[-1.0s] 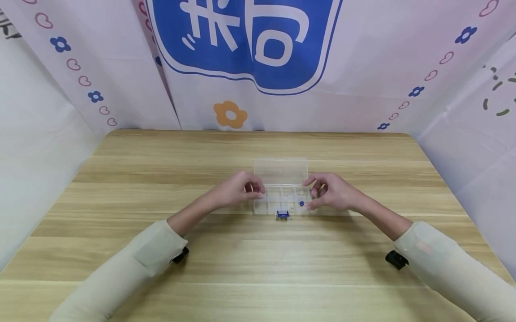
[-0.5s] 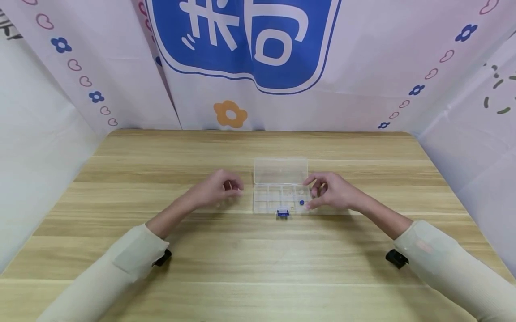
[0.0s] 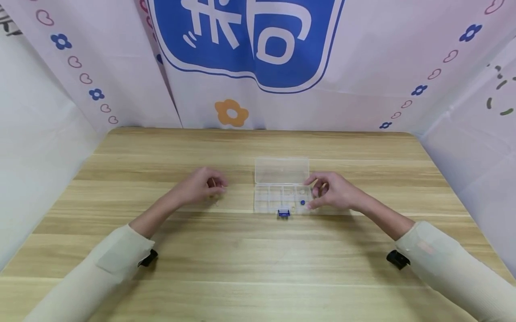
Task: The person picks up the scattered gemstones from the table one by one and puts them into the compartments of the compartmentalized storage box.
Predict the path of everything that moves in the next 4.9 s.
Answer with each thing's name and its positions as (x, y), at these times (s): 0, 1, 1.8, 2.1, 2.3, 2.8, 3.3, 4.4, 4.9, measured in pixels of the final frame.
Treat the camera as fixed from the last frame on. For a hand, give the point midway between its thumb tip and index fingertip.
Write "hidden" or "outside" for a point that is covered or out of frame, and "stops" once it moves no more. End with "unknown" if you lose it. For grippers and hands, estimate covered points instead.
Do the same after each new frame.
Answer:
small amber gemstone: hidden hidden hidden (223, 194) (225, 191) (235, 190) (246, 187) (270, 186) (274, 186)
left hand: (218, 189) (207, 196) (212, 195) (216, 193) (217, 193) (228, 191) (238, 187) (263, 187) (268, 186)

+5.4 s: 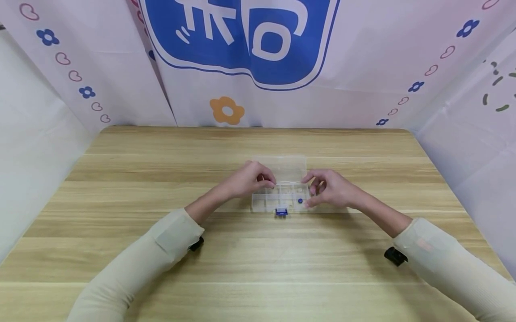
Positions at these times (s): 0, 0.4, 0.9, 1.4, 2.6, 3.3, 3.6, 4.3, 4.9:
small coral-pink gemstone: hidden hidden hidden hidden (201, 197) (200, 197) (201, 194) (213, 188) (225, 189)
left hand: (267, 186) (265, 183) (242, 184) (221, 189) (195, 197) (193, 198) (195, 194) (206, 188) (218, 189)

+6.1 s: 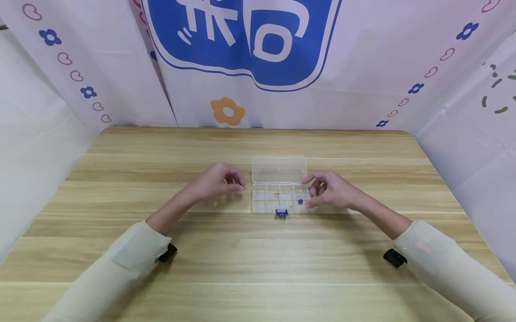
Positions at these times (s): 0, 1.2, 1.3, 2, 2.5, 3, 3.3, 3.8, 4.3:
small coral-pink gemstone: (244, 188) (271, 195) (273, 196) (277, 203) stops
left hand: (236, 189) (264, 196) (265, 197) (244, 192) (221, 194) (212, 202) stops

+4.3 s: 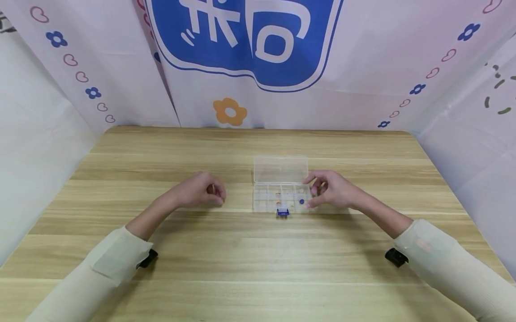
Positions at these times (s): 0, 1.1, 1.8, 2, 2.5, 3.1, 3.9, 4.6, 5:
small clear gemstone: (223, 202) (238, 193) (251, 188) (253, 187) (260, 184) (263, 191) stops
left hand: (217, 202) (231, 193) (243, 190) (246, 188) (251, 186) (253, 184) (226, 190) (207, 198) (203, 201)

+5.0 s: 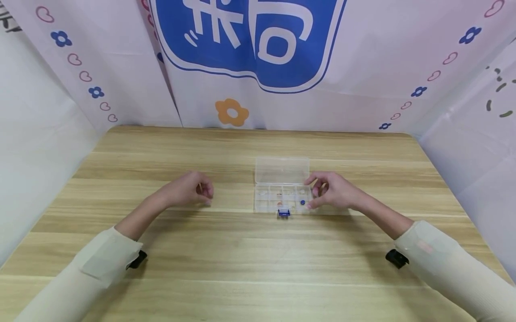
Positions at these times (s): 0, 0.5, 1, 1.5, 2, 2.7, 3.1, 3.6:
small lavender gemstone: (210, 203) (210, 201) (211, 197) (219, 191) (229, 190) (250, 194) (258, 195) (264, 198)
left hand: (204, 201) (204, 202) (205, 197) (214, 190) (223, 190) (242, 193) (250, 197) (256, 197)

